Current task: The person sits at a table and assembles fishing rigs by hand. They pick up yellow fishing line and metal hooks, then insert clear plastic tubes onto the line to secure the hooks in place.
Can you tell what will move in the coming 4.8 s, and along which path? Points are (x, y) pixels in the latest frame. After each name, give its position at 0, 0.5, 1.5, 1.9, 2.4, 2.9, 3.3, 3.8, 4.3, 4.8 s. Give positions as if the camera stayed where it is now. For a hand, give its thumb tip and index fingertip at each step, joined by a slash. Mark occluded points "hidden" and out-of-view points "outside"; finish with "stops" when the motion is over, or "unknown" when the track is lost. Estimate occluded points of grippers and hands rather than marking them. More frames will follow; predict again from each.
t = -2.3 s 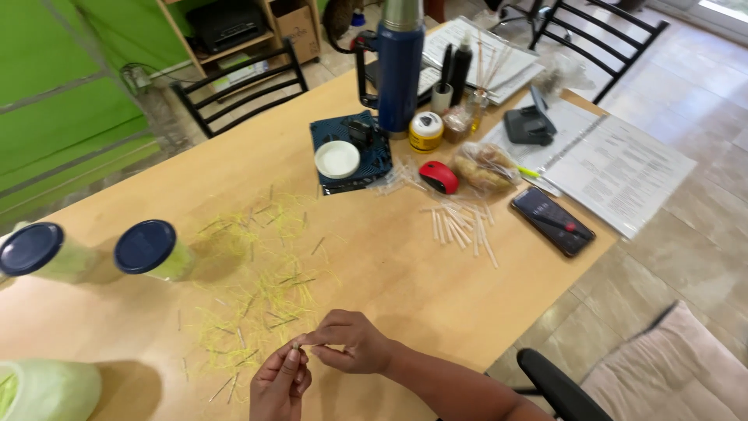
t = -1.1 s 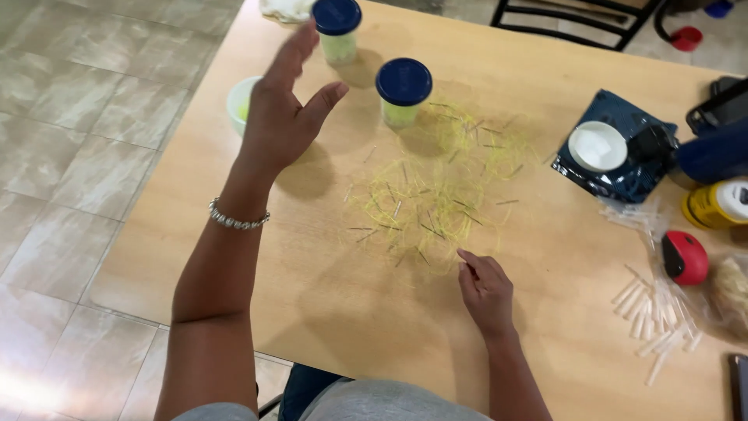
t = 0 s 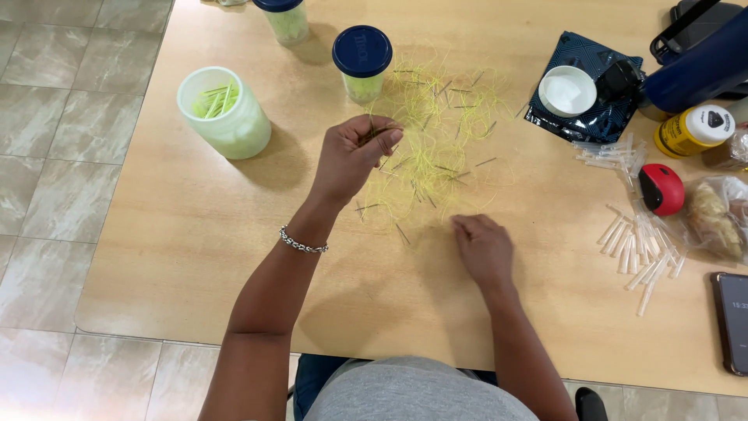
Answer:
yellow fishing line with metal hook: (389, 126) (443, 172) (541, 219) (581, 238) (613, 233) (693, 239) (722, 299) (418, 238) (443, 267) (431, 253)
left hand: (402, 134)/(400, 130) (439, 171)/(442, 166) (345, 138)/(343, 114) (459, 217)/(459, 167) (474, 231)/(481, 226) (427, 210)/(429, 213) (420, 234)/(422, 238) (417, 223)/(423, 223) (443, 250)/(445, 243) (437, 248)/(437, 235)
right hand: (460, 223)/(456, 219) (472, 192)/(479, 174) unknown

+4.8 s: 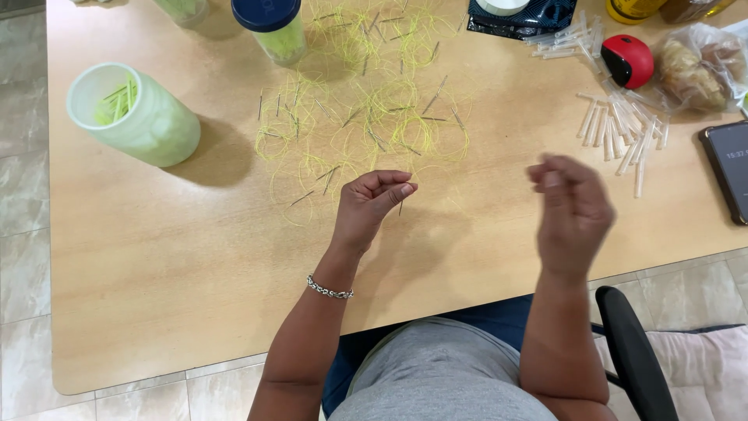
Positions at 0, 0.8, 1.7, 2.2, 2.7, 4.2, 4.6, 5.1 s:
yellow fishing line with metal hook: (406, 196) (423, 199) (417, 191) (431, 213) (409, 185) (430, 216) (419, 205) (401, 179)
left hand: (411, 190)/(408, 177) (416, 205)/(425, 195) (411, 193)/(411, 171) (428, 221)/(435, 199) (413, 199)/(408, 162) (426, 233)/(438, 205) (415, 226)/(427, 193) (406, 196)/(402, 161)
right hand: (543, 173)/(537, 159) (431, 185)/(424, 183) (424, 195)/(421, 197) (446, 185)/(440, 189) (420, 202)/(418, 203) (438, 201)/(427, 195) (442, 196)/(435, 182) (420, 209)/(416, 211)

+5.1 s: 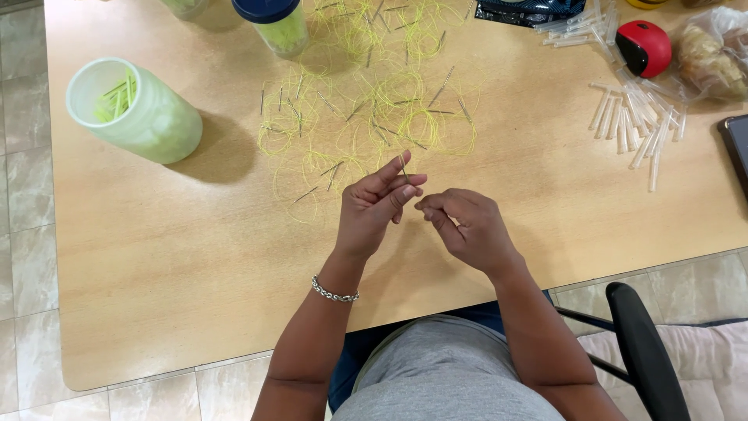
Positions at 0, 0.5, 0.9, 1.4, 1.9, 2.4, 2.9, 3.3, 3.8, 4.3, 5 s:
yellow fishing line with metal hook: (406, 174) (428, 179) (405, 174) (433, 208) (417, 186) (426, 177) (425, 195) (432, 213) (436, 212) (430, 202) (431, 181)
left hand: (411, 191)/(406, 155) (420, 189)/(433, 177) (413, 189)/(412, 160) (429, 225)/(442, 202) (422, 205)/(423, 172) (415, 194)/(429, 184) (427, 214)/(431, 183) (433, 232)/(442, 202) (433, 227)/(442, 206) (427, 225)/(435, 193) (426, 196)/(431, 200)
right hand: (425, 205)/(421, 207) (481, 204)/(470, 207) (712, 217)/(709, 184) (449, 194)/(436, 190) (431, 202)/(426, 200) (496, 206)/(481, 211) (457, 199)/(445, 192) (439, 203)/(433, 200) (445, 202)/(442, 197) (442, 196)/(439, 194) (454, 201)/(451, 202)

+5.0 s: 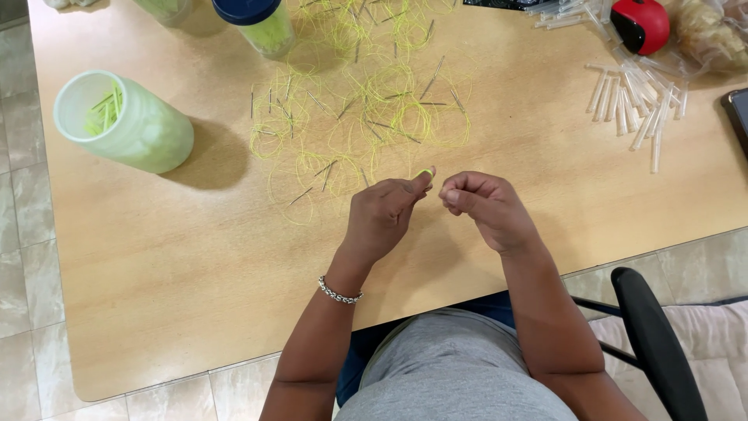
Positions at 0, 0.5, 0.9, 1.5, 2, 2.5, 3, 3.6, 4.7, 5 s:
yellow fishing line with metal hook: (427, 174) (421, 186) (428, 194) (426, 184) (413, 200) (427, 188) (420, 179) (401, 174) (618, 52) (633, 50)
left hand: (423, 190)/(427, 194) (424, 203)/(424, 174) (428, 209)/(432, 188) (421, 193)/(428, 182) (415, 203)/(414, 179) (419, 196)/(418, 175) (412, 183)/(405, 166) (412, 181)/(404, 170) (605, 82)/(605, 74) (562, 67)/(581, 52)
right hand: (452, 194)/(449, 195) (446, 183)/(441, 174) (438, 182)/(436, 183) (433, 185)/(442, 178) (422, 208)/(415, 186) (436, 185)/(432, 185) (425, 183)/(427, 172) (422, 192)/(410, 173) (627, 52)/(624, 52) (636, 47)/(633, 49)

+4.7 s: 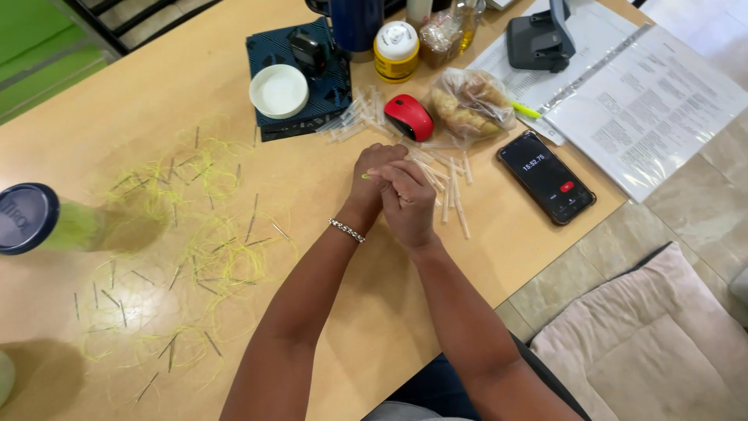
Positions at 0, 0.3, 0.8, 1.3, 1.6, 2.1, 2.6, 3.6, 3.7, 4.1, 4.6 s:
yellow fishing line with metal hook: (368, 175) (379, 171) (296, 236) (206, 324) (210, 330) (213, 342) (221, 337) (220, 342) (222, 341) (233, 337) (227, 337)
clear plastic tube: hidden (370, 158) (239, 296) (206, 328) (212, 329) (223, 332) (216, 340) (217, 344) (219, 343) (229, 339) (224, 339)
left hand: (408, 167)/(407, 159) (364, 170)/(373, 155) (235, 306)/(247, 290) (210, 332)/(207, 317) (212, 334)/(213, 322) (223, 334)/(225, 328) (218, 342)/(219, 332) (220, 340)/(221, 334) (223, 341)/(224, 334) (234, 342)/(233, 330) (230, 345)/(234, 337)
right hand: (375, 174)/(373, 174) (380, 168)/(379, 170) (294, 234)/(295, 237) (210, 318)/(210, 321) (211, 324)/(212, 326) (211, 338)/(213, 340) (221, 329)/(220, 332) (213, 348)/(206, 344) (217, 348)/(207, 343) (227, 346)/(208, 336) (224, 345)/(214, 340)

